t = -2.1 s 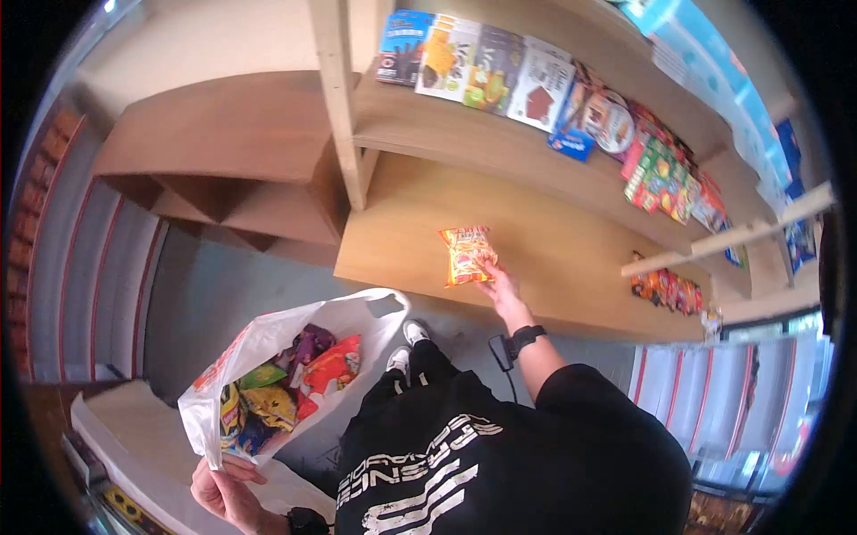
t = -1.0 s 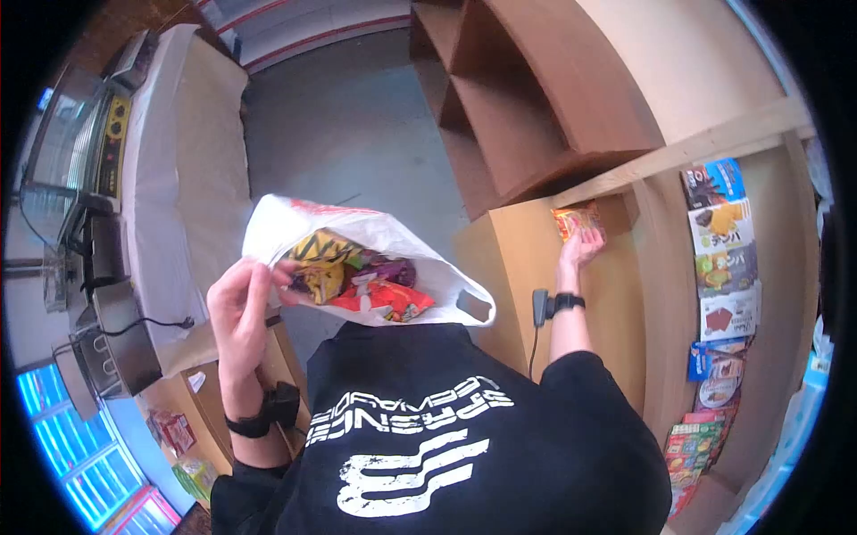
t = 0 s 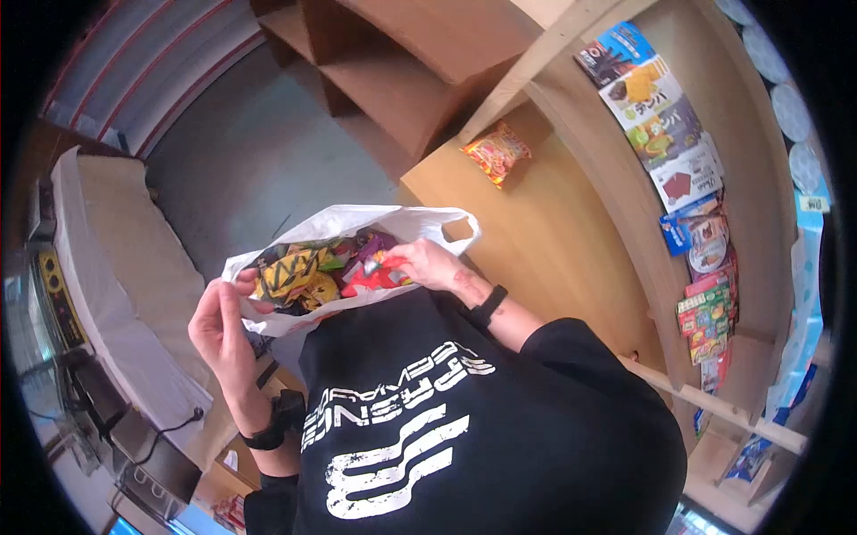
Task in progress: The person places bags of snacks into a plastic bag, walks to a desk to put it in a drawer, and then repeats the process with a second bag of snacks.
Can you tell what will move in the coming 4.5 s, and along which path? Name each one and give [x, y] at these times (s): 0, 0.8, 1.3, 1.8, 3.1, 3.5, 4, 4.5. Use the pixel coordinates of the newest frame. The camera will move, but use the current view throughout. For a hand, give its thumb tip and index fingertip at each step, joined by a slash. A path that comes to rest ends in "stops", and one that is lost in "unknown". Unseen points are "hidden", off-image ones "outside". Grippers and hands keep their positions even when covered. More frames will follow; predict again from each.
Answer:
white plastic shopping bag: [341, 265] [357, 250] [357, 252] [349, 249] [353, 243] [360, 236] [367, 244] [360, 264]
orange snack bag: [497, 152] [497, 152] [497, 152] [497, 152] [514, 122] stops
red snack bag: [375, 273] [529, 230] [530, 195] [529, 190] [508, 199] [523, 187] [564, 203] [546, 167]
yellow and black striped chip bag: [288, 272] [304, 260] [302, 266] [297, 258] [316, 254] [320, 247] [321, 251] [319, 275]
purple chip bag: [372, 245] [398, 243] [397, 242] [387, 240] [383, 227] [395, 224] [404, 233] [391, 253]
green onion rings bag: hidden [344, 242] [345, 247] [336, 240] [344, 237] [353, 228] [361, 233] [354, 256]
yellow and black striped chip bag: [316, 290] [340, 268] [341, 273] [332, 270] [347, 260] [351, 253] [353, 259] [349, 281]
left hand: [227, 286]/[251, 285] [222, 275]/[243, 279] [215, 287]/[236, 290] [219, 291]/[240, 296] [237, 313]/[262, 322] [228, 302]/[251, 310] [226, 308]/[248, 315] [242, 336]/[263, 344]
right hand: [400, 268]/[392, 256] [517, 236]/[553, 226] [518, 196]/[550, 184] [509, 209]/[539, 190] [502, 142]/[511, 129] [497, 202]/[514, 178] [548, 208]/[567, 195] [524, 180]/[538, 167]

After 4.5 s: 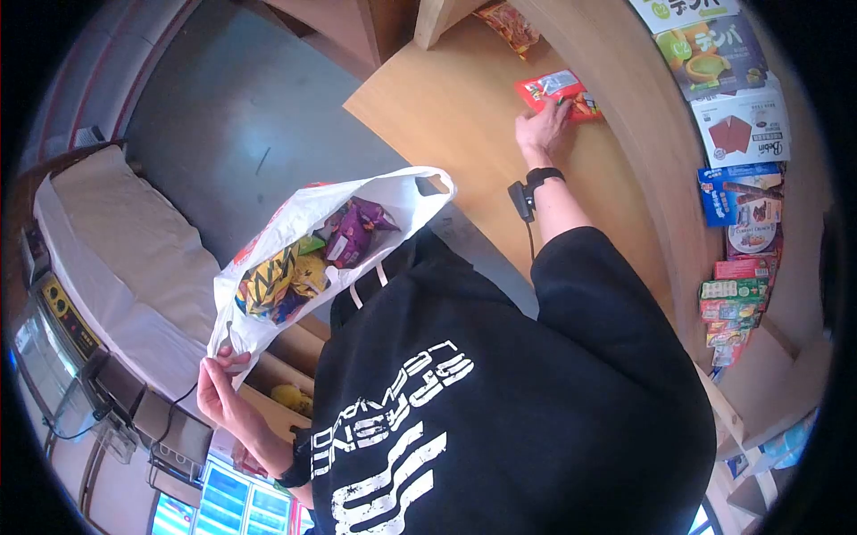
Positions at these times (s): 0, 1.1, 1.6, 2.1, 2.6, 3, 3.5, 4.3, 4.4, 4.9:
white plastic shopping bag: [319, 251] [317, 353] [386, 356] [434, 342] [443, 395] [424, 408] [422, 406] [489, 411] [487, 395] [498, 372]
yellow and black striped chip bag: [269, 280] [290, 345] [564, 243] [595, 247] [594, 153] [597, 153] stops
purple chip bag: [355, 231] [353, 337] [432, 346] [480, 320] [484, 380] [459, 397] [462, 395] [463, 310] [466, 311] [522, 289]
green onion rings bag: [311, 243] hidden [366, 357] [419, 341] [425, 404] [401, 421] [399, 418] [480, 409] [481, 391] [492, 366]
yellow and black striped chip bag: [308, 274] hidden [370, 374] [419, 360] [436, 417] [411, 434] [409, 430] [478, 427] [477, 411] [495, 384]
blue snack bag: hidden hidden [343, 392] [397, 388] [418, 442] hidden hidden [443, 446] [440, 429] [466, 413]
blue and black chip bag: hidden hidden [317, 383] [370, 388] [392, 450] hidden hidden hidden hidden [441, 408]
left hand: [205, 363]/[228, 363] [245, 425]/[259, 410] [288, 407]/[301, 403] [334, 431]/[342, 419] [380, 473]/[383, 459] [367, 463]/[372, 453] [352, 458]/[358, 446] [393, 504]/[405, 470] [380, 490]/[394, 463] [406, 456]/[418, 434]
right hand: [531, 113]/[547, 97] [322, 325]/[290, 307] [561, 252]/[558, 242] [569, 261]/[603, 249] [591, 150]/[604, 146] [586, 171]/[599, 157] [563, 164]/[573, 151] [472, 299]/[464, 280] [482, 292]/[474, 281] [559, 272]/[551, 253]

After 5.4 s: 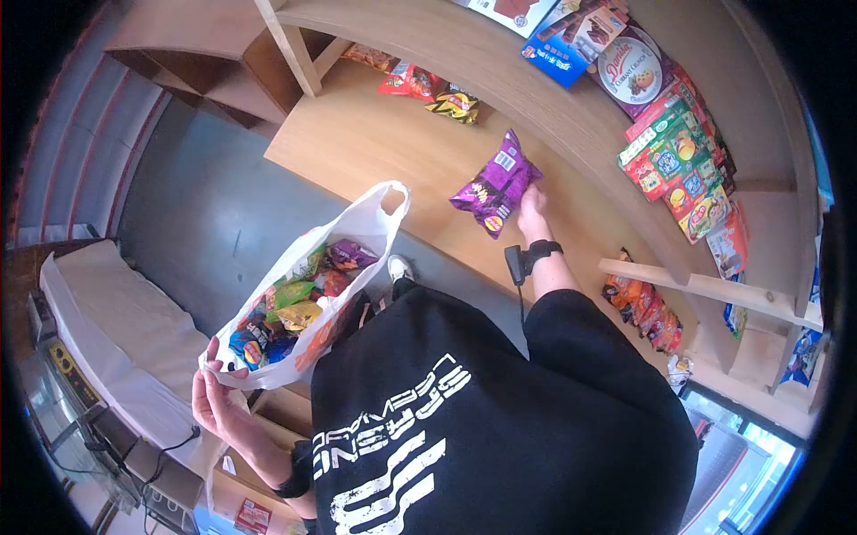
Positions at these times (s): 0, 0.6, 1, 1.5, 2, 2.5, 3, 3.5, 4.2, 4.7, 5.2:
white plastic shopping bag: [308, 294] [304, 289] [316, 296] [313, 371] [317, 441] [270, 419] [356, 391] [389, 334] [350, 378] [355, 421] [385, 424]
purple chip bag: [497, 186] [517, 148] [495, 127] [506, 134] stops
green onion rings bag: [292, 293] [290, 285] [306, 291] [296, 360] [353, 347] [343, 413] [385, 303] [557, 184] [549, 161] stops
yellow and black striped chip bag: [297, 316] [300, 302] [314, 310] [303, 420] [281, 516] [320, 470] [360, 420] [399, 369] [345, 419] [346, 465] [359, 361]
green snack bag: [311, 262] [306, 255] [317, 256] [294, 346] hidden hidden hidden [375, 325] [333, 375] [335, 420] [359, 426]
red snack bag: [333, 282] [330, 268] [341, 269] [328, 373] [326, 443] [357, 403] [386, 364] [411, 330] [367, 372] [365, 420] hidden
purple and black chip bag: [351, 254] [343, 236] [349, 239] [345, 333] [350, 439] [381, 391] [410, 345] [435, 306] [384, 352] [382, 401] [407, 400]
blue snack bag: [280, 348] [288, 342] [306, 346] [295, 422] hidden hidden hidden [346, 373] [323, 416] [336, 454] [343, 429]
blue and black chip bag: [249, 344] [257, 337] [279, 346] [266, 402] hidden hidden hidden [320, 365] hidden hidden hidden
left hand: [205, 373]/[219, 362] [219, 394]/[233, 386] [234, 396]/[245, 384] [266, 463]/[264, 415] [275, 465]/[271, 431] [321, 440]/[288, 410] [317, 389]/[308, 377] [300, 392]/[304, 377] [291, 435]/[293, 425] [308, 484]/[305, 440] [342, 509]/[323, 433]
right hand: [529, 176]/[518, 176] [510, 162]/[527, 133] [495, 146]/[500, 124] [332, 285]/[327, 266] [382, 323]/[390, 319] [375, 374]/[372, 364] [399, 336]/[397, 293] [572, 185]/[565, 191] [526, 185]/[528, 178] [384, 302]/[383, 301] [369, 341]/[361, 309]

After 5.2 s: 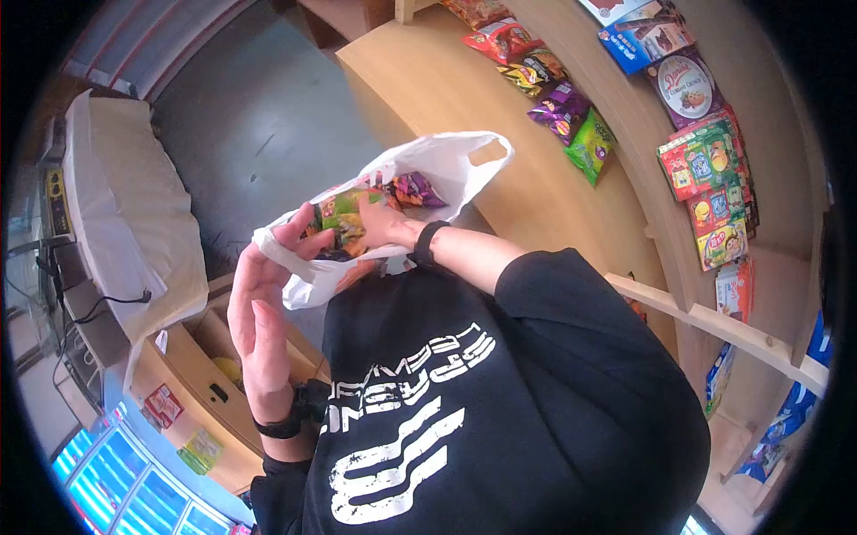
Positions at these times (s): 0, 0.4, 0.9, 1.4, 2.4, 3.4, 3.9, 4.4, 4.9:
white plastic shopping bag: [375, 217] [340, 221] [391, 257] [473, 248] [450, 206] [465, 319] [437, 299] [433, 274] [485, 311]
yellow and black striped chip bag: [351, 234] [389, 195] [365, 197] [470, 171] [590, 196] [610, 182] stops
green snack bag: [344, 205] hidden hidden hidden [449, 191] [395, 251] [600, 262] [631, 215] [629, 218]
red snack bag: hidden hidden hidden hidden [534, 188] [537, 341] [546, 419] [517, 275] [570, 316]
purple and black chip bag: [416, 191] hidden hidden hidden [494, 195] [527, 298] [490, 278] [477, 238] [525, 276]
blue snack bag: [309, 258] [321, 253] hidden hidden [425, 219] [438, 352] [445, 350] [450, 348] [455, 346]
blue and black chip bag: hidden [295, 237] hidden hidden [401, 198] [411, 333] [403, 303] [389, 302] [452, 331]
left hand: [258, 305]/[292, 220] [253, 264]/[252, 244] [311, 234]/[297, 214] [406, 219]/[407, 202] [362, 223]/[360, 217] [323, 423]/[354, 300] [335, 312]/[362, 278] [314, 355]/[331, 310] [391, 383]/[384, 325]
right hand: [363, 242]/[369, 210] [413, 191]/[406, 172] [461, 161]/[418, 161] [501, 169]/[478, 155] [606, 193]/[614, 198] [413, 250]/[396, 236] [594, 284]/[614, 277] [627, 222]/[635, 224] [577, 212]/[576, 208]

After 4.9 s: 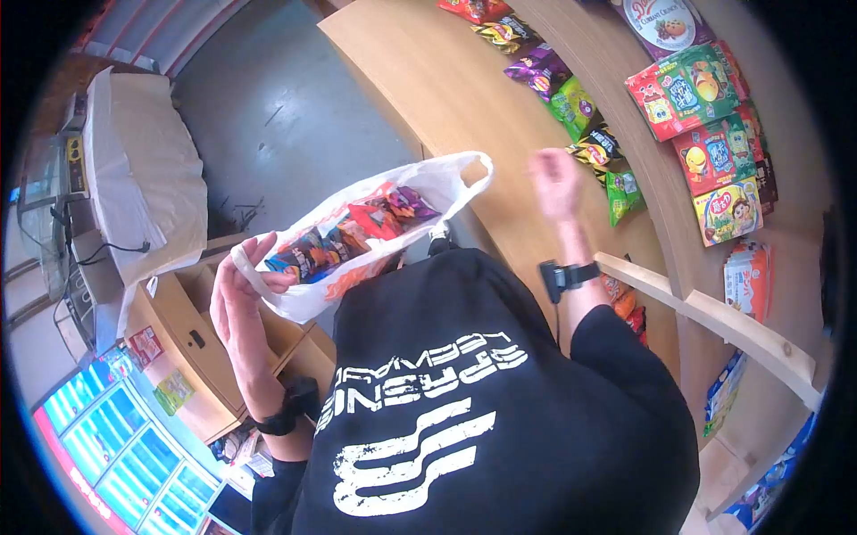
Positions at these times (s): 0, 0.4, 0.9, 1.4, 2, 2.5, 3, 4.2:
white plastic shopping bag: [355, 238] [265, 255] [211, 259] [175, 194] [171, 128] [174, 70] [119, 65] [195, 84]
red snack bag: [375, 218] [372, 202] [314, 209] [400, 93] [407, 4] outside stops
purple and black chip bag: [410, 203] [315, 223] hidden hidden [195, 95] [204, 35] hidden [417, 14]
blue snack bag: [315, 272] [241, 285] hidden hidden hidden hidden [111, 79] hidden
blue and black chip bag: [312, 254] [228, 260] [185, 249] [165, 185] [156, 140] [157, 84] [113, 70] [167, 102]
left hand: [219, 282]/[250, 241] [177, 428]/[217, 266] [151, 264]/[171, 231] [149, 221]/[156, 205] [110, 171]/[122, 164] [110, 118]/[126, 109] [65, 122]/[112, 91] [122, 118]/[144, 109]
right hand: [534, 160]/[535, 157] [371, 220]/[383, 189] [344, 202]/[341, 191] [405, 109]/[411, 101] [379, 33]/[387, 42] [385, 9]/[395, 9] [244, 71]/[248, 64] [425, 30]/[430, 33]

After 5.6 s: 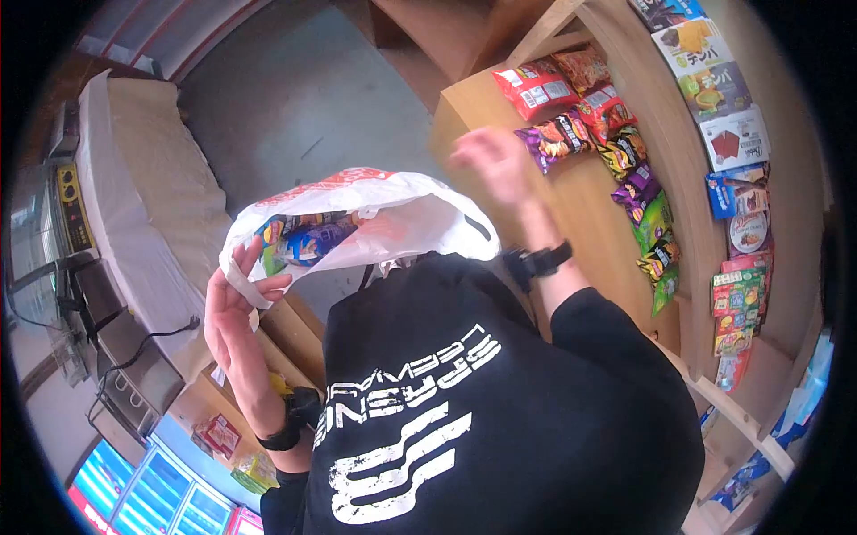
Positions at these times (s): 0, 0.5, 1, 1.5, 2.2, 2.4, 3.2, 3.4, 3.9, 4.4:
white plastic shopping bag: [355, 225] [420, 257] [397, 259] [385, 216] [390, 200] [403, 205] [410, 303] [403, 361] [432, 362] [428, 319]
blue snack bag: [311, 243] [399, 226] [459, 216] [602, 207] [585, 197] [586, 191] stops
blue and black chip bag: [297, 222] [350, 269] [381, 250] [341, 219] [344, 227] [358, 237] [382, 272] [387, 279] [400, 297] [607, 259]
left hand: [214, 313]/[240, 249] [227, 389]/[267, 250] [264, 240]/[307, 210] [265, 223]/[298, 204] [246, 246]/[278, 220] [247, 256]/[289, 225] [301, 447]/[301, 295] [293, 516]/[305, 349] [287, 389]/[319, 324] [327, 358]/[343, 307]
right hand: [464, 148]/[460, 145] [368, 257]/[352, 254] [517, 212]/[508, 204] [604, 242]/[602, 237] [572, 223]/[600, 217] [562, 211]/[590, 209] [337, 279]/[304, 262] [340, 281]/[311, 266] [417, 312]/[414, 295] [624, 258]/[642, 258]

